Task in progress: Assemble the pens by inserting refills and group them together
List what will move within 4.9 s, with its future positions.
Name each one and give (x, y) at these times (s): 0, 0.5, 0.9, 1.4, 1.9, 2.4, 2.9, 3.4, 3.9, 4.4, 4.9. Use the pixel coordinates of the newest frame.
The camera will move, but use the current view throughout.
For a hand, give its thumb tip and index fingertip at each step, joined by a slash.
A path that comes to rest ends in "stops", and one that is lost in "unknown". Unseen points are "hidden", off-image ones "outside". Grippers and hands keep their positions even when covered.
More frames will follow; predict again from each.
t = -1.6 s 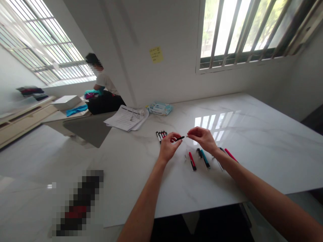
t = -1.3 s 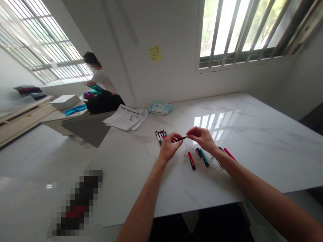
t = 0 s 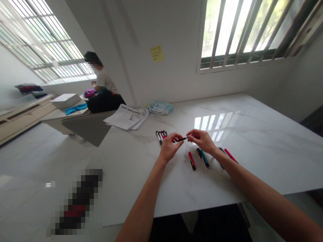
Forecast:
black pen grip section: (182, 139) (181, 139) (182, 139) (178, 136) (175, 137) (179, 137) (172, 131) (176, 133) (181, 135) stops
red pen barrel: (192, 160) (192, 160) (192, 160) (192, 160) (192, 160) (183, 143) (175, 138) (177, 140) (180, 142) stops
left hand: (183, 141)/(183, 139) (184, 141)/(183, 139) (185, 141)/(183, 139) (179, 135)/(177, 132) (177, 133)/(174, 130) (184, 140)/(184, 137) (176, 133)/(174, 130) (180, 136)/(179, 133) (185, 138)/(184, 135) stops
right hand: (187, 137)/(187, 136) (187, 138)/(187, 139) (187, 138)/(189, 141) (187, 157)/(181, 140) (196, 171)/(181, 147) (187, 153)/(178, 132) (186, 158)/(183, 155) (187, 143)/(186, 142) (189, 137)/(186, 135) (191, 134)/(187, 136) (189, 139)/(187, 139)

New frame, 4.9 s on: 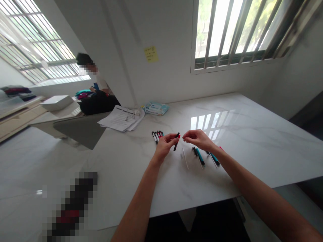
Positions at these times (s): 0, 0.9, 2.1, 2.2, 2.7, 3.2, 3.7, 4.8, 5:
black pen grip section: (177, 136) (180, 138) (171, 133) (173, 134) (179, 137) (177, 136) (169, 132) (177, 137) (177, 137)
red pen barrel: (177, 143) (180, 145) (173, 139) (175, 140) (179, 144) (178, 141) (173, 137) (175, 139) (175, 139)
thin pen refill: (185, 159) (185, 159) (188, 135) (189, 132) (189, 128) (181, 134) (171, 125) (185, 133) (185, 133)
left hand: (181, 138)/(181, 135) (185, 142)/(185, 138) (176, 135)/(175, 133) (178, 136)/(176, 134) (183, 140)/(182, 137) (181, 139)/(180, 136) (174, 134)/(172, 132) (180, 139)/(181, 137) (180, 139)/(181, 137)
right hand: (185, 139)/(182, 138) (183, 136)/(183, 135) (185, 135)/(185, 136) (189, 130)/(186, 131) (188, 129)/(184, 131) (183, 136)/(181, 132) (180, 156)/(178, 157) (190, 128)/(190, 124) (189, 128)/(190, 124)

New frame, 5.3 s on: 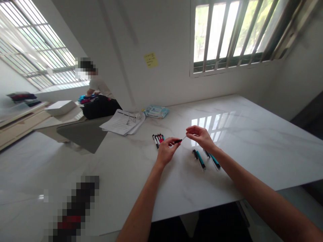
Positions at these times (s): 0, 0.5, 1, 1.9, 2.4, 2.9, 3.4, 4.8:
black pen grip section: (178, 141) (179, 142) (192, 131) (189, 136) (189, 137) (185, 140) stops
left hand: (180, 143)/(181, 141) (183, 144)/(183, 141) (173, 140)/(175, 139) (175, 141)/(177, 140) (175, 142)/(177, 141) (180, 143)/(182, 142) stops
right hand: (187, 136)/(186, 131) (182, 143)/(182, 140) (190, 132)/(188, 130) (187, 138)/(184, 136) (189, 137)/(186, 135) (186, 141)/(184, 139) (186, 142)/(184, 138) (186, 141)/(186, 139)

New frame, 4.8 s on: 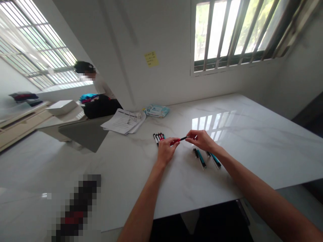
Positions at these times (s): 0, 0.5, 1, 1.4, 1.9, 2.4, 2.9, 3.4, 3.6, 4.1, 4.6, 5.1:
black pen grip section: (184, 138) (183, 139) (184, 140) (183, 140) (182, 143) (172, 143) (170, 146) (171, 144) (170, 144) (174, 143) (169, 143) (167, 143)
red pen barrel: (176, 141) (177, 142) (176, 142) (176, 142) (174, 140) (167, 137) (168, 137) (169, 135) (168, 134) (172, 135) (170, 134) (165, 134)
black pen grip section: (196, 153) (196, 153) (196, 153) (196, 153) (196, 153) (196, 153) (196, 153) (196, 153) (195, 151) (193, 141) (192, 137) (192, 137)
left hand: (180, 142)/(181, 140) (181, 143)/(182, 141) (181, 143)/(182, 141) (181, 143)/(182, 141) (167, 136)/(165, 129) (162, 137)/(164, 132) (164, 139)/(166, 134) (175, 142)/(178, 140) (173, 142)/(173, 140) (171, 142)/(171, 140) (172, 143)/(174, 140) (169, 143)/(170, 142)
right hand: (187, 140)/(187, 138) (187, 139)/(188, 140) (187, 139)/(188, 140) (187, 140)/(187, 140) (187, 145)/(184, 144) (176, 147)/(169, 142) (179, 145)/(173, 139) (199, 160)/(187, 145) (199, 159)/(187, 147) (195, 147)/(186, 136) (192, 144)/(186, 132) (192, 144)/(185, 131)

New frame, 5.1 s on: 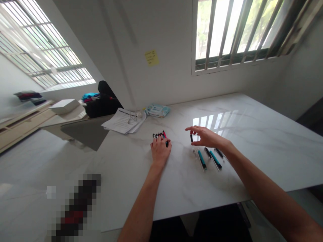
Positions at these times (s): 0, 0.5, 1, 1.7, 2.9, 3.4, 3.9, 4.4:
black pen grip section: (192, 137) (185, 143) (179, 140) (180, 142) (181, 143) (181, 143) (181, 139) (177, 140)
left hand: (169, 143)/(170, 142) (179, 141)/(178, 139) (181, 143)/(180, 139) (180, 144)/(182, 140) (181, 144)/(183, 141) (182, 145)/(184, 143) (182, 142)/(179, 136) (179, 140)/(175, 132)
right hand: (192, 144)/(185, 131) (187, 149)/(177, 136) (191, 150)/(186, 143) (186, 140)/(185, 136) (185, 140)/(187, 142) (186, 140)/(188, 144) (187, 137)/(186, 138) (192, 149)/(188, 148)

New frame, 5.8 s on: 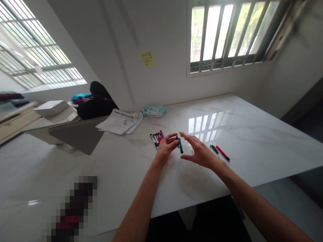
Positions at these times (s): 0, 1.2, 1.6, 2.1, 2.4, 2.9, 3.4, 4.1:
thin pen refill: (197, 158) (197, 158) (197, 158) (197, 158) (197, 158) (198, 159) (194, 136) (184, 129)
right hand: (184, 155)/(181, 133) (188, 133)/(184, 132) (187, 138)/(185, 138) (186, 141)/(182, 139) (189, 140)/(185, 138) (197, 160)/(198, 164) (195, 136)/(191, 138) (186, 128)/(185, 126)

